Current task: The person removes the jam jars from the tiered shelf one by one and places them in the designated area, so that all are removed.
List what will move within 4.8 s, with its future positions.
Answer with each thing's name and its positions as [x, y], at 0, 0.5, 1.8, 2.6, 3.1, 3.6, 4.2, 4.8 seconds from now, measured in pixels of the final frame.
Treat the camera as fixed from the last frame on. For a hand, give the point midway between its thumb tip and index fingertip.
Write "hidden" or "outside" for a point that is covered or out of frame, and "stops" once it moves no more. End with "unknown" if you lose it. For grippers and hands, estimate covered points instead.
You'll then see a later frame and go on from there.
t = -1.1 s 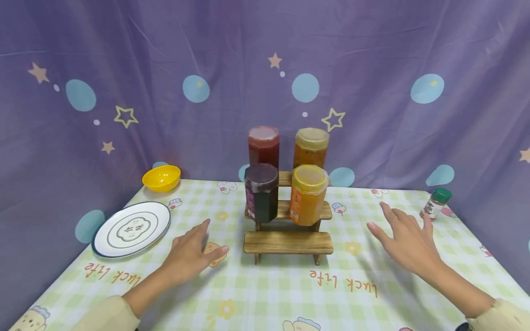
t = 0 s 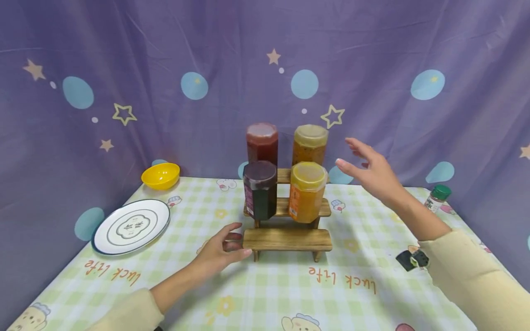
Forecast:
amber jam jar with pale gold lid: [310, 145] [309, 145] [311, 144] [360, 151] [362, 173] [354, 196] [348, 208] [348, 210]
right hand: [336, 150] [307, 133] [301, 136] [353, 137] [355, 160] [348, 182] [340, 196] [341, 200]

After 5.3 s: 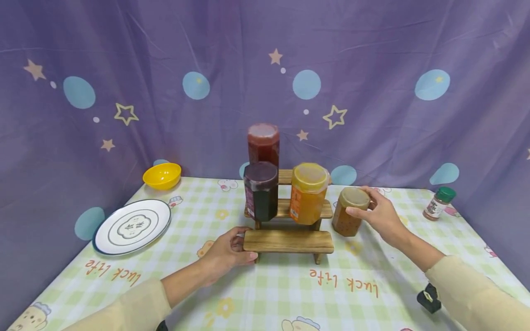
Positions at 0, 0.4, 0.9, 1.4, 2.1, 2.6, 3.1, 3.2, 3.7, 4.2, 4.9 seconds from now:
red jam jar: [263, 145] [263, 145] [263, 145] [263, 145] [263, 145] [264, 145] [264, 145] [264, 145] [274, 140] [301, 137] [339, 137]
right hand: [345, 197] [353, 163] [324, 141] [290, 133] [261, 133] [252, 139] [252, 138] [252, 138] [263, 128] [292, 123] [332, 125]

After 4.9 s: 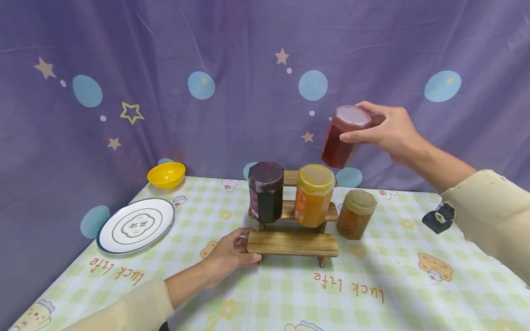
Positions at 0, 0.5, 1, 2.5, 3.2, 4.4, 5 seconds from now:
red jam jar: [345, 136] [371, 141] [399, 148] [410, 199] [407, 212] stops
right hand: [340, 124] [370, 127] [398, 136] [408, 188] [407, 202] [401, 185] [376, 171]

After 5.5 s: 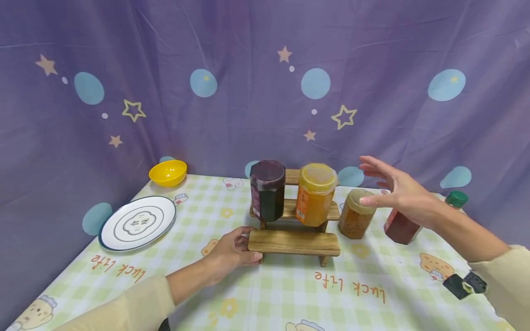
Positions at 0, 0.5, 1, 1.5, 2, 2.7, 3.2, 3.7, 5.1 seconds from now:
orange jam jar with yellow lid: [316, 195] [316, 195] [316, 195] [315, 195] [317, 195] [344, 188] [374, 200] [394, 220] [375, 247]
right hand: [353, 177] [330, 176] [312, 181] [310, 182] [311, 182] [344, 175] [378, 189] [399, 209] [380, 234]

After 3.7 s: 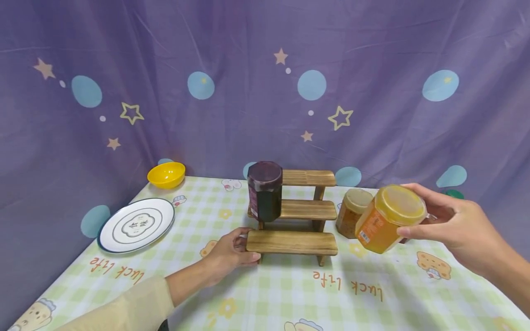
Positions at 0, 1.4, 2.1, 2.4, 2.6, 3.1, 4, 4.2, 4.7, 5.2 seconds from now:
orange jam jar with yellow lid: [389, 219] [371, 246] stops
right hand: [395, 208] [377, 233] [371, 233] [370, 234] [371, 229] [360, 198] [271, 168] [261, 173] [253, 180] [253, 182]

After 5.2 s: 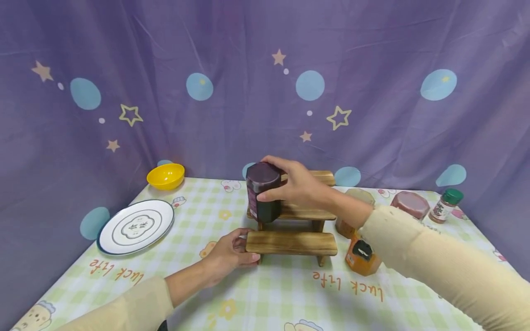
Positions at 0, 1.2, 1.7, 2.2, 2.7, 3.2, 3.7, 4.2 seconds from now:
dark purple jam jar: [264, 192] [316, 186] [361, 189] [406, 192] [442, 198] [455, 222] [437, 245] [429, 252]
right hand: [251, 182] [309, 171] [359, 176] [407, 177] [443, 184] [454, 206] [444, 228] [430, 235]

